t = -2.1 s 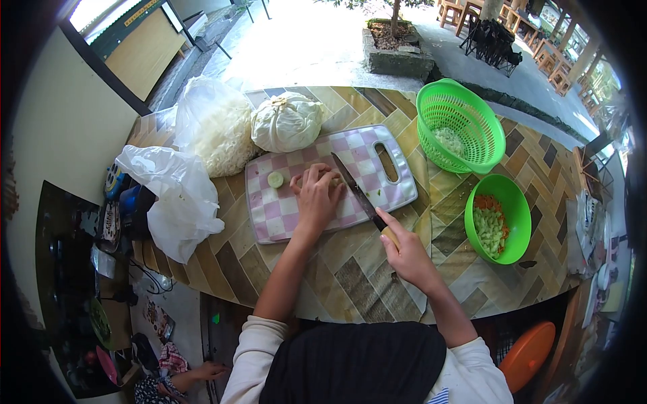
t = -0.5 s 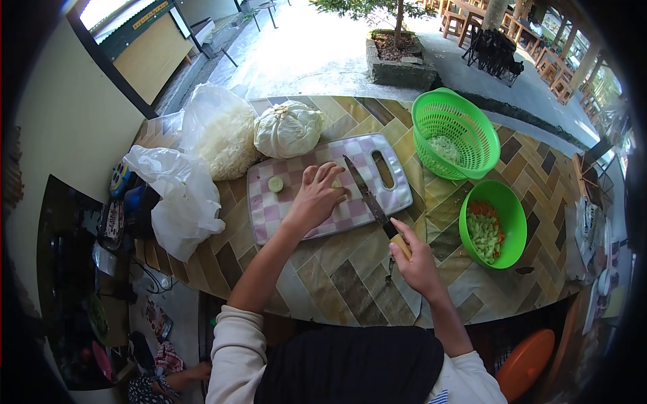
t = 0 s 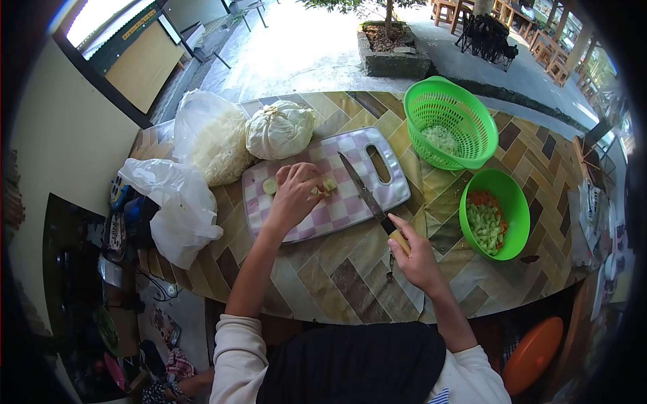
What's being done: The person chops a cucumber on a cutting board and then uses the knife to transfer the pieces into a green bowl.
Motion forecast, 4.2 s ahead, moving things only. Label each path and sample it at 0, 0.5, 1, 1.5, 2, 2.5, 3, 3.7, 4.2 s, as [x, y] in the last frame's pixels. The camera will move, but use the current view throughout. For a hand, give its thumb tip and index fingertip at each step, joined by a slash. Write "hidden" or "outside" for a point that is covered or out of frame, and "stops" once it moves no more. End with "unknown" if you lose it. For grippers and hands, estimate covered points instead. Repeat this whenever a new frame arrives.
kitchen knife with wooden handle: [379, 213] [378, 214] [383, 212] [371, 217] [359, 216] [366, 210] stops
left hand: [322, 198]/[321, 188] [322, 190]/[329, 177] [326, 186]/[327, 167] [323, 190]/[326, 172] [321, 193]/[320, 178] [324, 192]/[323, 180] [318, 188]/[327, 177] [326, 183]/[325, 178] [323, 186]/[322, 178]
right hand: [391, 242]/[391, 217] [390, 243]/[389, 218] [396, 243]/[395, 218] [385, 246]/[384, 219] [370, 242]/[370, 216] [378, 237]/[377, 210] [381, 241]/[380, 214] stops

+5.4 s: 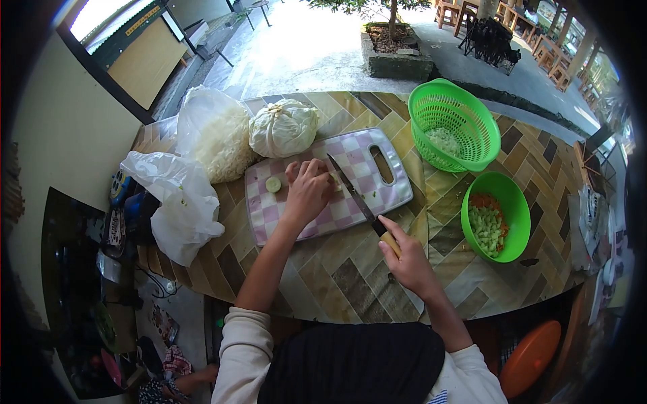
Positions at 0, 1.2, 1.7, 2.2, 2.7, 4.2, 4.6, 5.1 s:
kitchen knife with wooden handle: [369, 214] [369, 213] [361, 217] [356, 216] stops
cut cucumber pieces: [335, 185] [329, 183] [323, 185] stops
right hand: [382, 244]/[381, 218] [381, 244]/[382, 216] [372, 246]/[370, 215] [366, 248]/[363, 216] stops

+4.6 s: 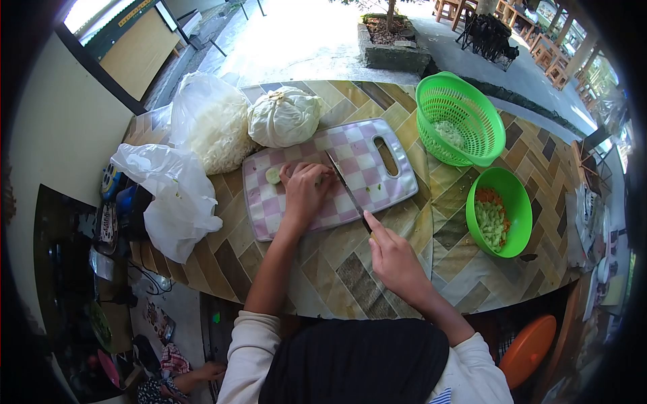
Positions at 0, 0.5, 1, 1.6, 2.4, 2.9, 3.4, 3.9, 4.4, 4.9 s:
right hand: [370, 243]/[368, 210] [368, 243]/[366, 209] [374, 241]/[371, 210] [370, 239]/[367, 208] [373, 239]/[370, 208] [375, 240]/[372, 207] [369, 242]/[365, 209] [366, 243]/[363, 209] [365, 243]/[362, 209] [385, 239]/[382, 209]

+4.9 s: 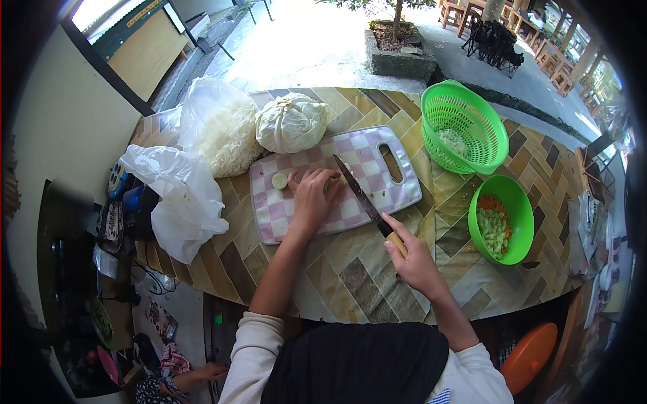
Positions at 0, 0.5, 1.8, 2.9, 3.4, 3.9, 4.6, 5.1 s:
kitchen knife with wooden handle: [375, 215] [375, 220] [376, 217] [379, 207] [365, 215] [363, 218] [358, 224] [352, 224]
cut cucumber pieces: [333, 183] [345, 184] [354, 180] [334, 182] [339, 180] stops
left hand: [339, 184]/[336, 176] [344, 187]/[341, 179] [356, 193]/[349, 187] [331, 191]/[320, 179] [328, 193]/[319, 184] stops
right hand: [388, 244]/[386, 216] [391, 251]/[384, 225] [394, 248]/[386, 223] [392, 233]/[390, 206] [383, 240]/[377, 213] [380, 248]/[374, 219] [374, 257]/[368, 228] [366, 256]/[362, 227]

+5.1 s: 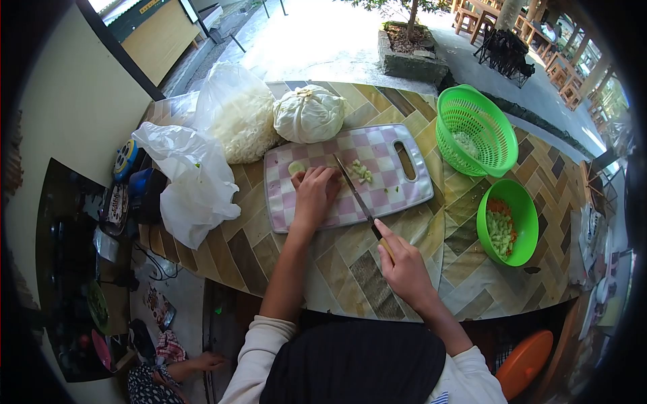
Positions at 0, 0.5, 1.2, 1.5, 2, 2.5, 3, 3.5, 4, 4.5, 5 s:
kitchen knife with wooden handle: [368, 215] [366, 215] [365, 215] [368, 211] [364, 215] [362, 214] [368, 212] [363, 217] [362, 217] [363, 217] [383, 216]
right hand: [380, 248]/[377, 219] [375, 250]/[373, 219] [373, 248]/[372, 217] [378, 247]/[377, 216] [373, 250]/[371, 218] [371, 250]/[368, 218] [379, 248]/[378, 216] [372, 250]/[370, 219] [371, 251]/[369, 219] [372, 247]/[370, 216] [395, 248]/[396, 219]

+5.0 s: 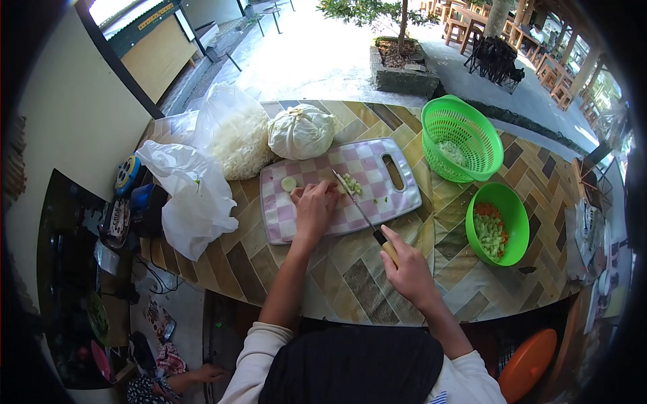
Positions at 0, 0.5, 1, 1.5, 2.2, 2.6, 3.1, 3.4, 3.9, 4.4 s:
kitchen knife with wooden handle: [371, 224] [376, 227] [377, 228] [377, 230] [384, 217] [388, 216] [387, 220] [383, 224] [391, 226] [478, 258]
cut cucumber pieces: [349, 185] [349, 189] [351, 188] [351, 188] [348, 189] [350, 188] [350, 187] [349, 187] [354, 186] [452, 193]
left hand: [336, 193]/[334, 188] [345, 203]/[339, 195] [347, 209]/[342, 195] [357, 213]/[352, 199] [335, 189]/[334, 180] [330, 189]/[326, 177] [348, 202]/[339, 187] [348, 198]/[340, 186] [337, 184]/[332, 167] [424, 173]/[429, 153]
right hand: [384, 254]/[384, 226] [393, 260]/[388, 233] [394, 259]/[390, 234] [395, 259]/[391, 234] [400, 241]/[396, 222] [409, 247]/[404, 223] [401, 243]/[400, 229] [399, 244]/[397, 232] [410, 247]/[404, 236] [490, 286]/[486, 270]

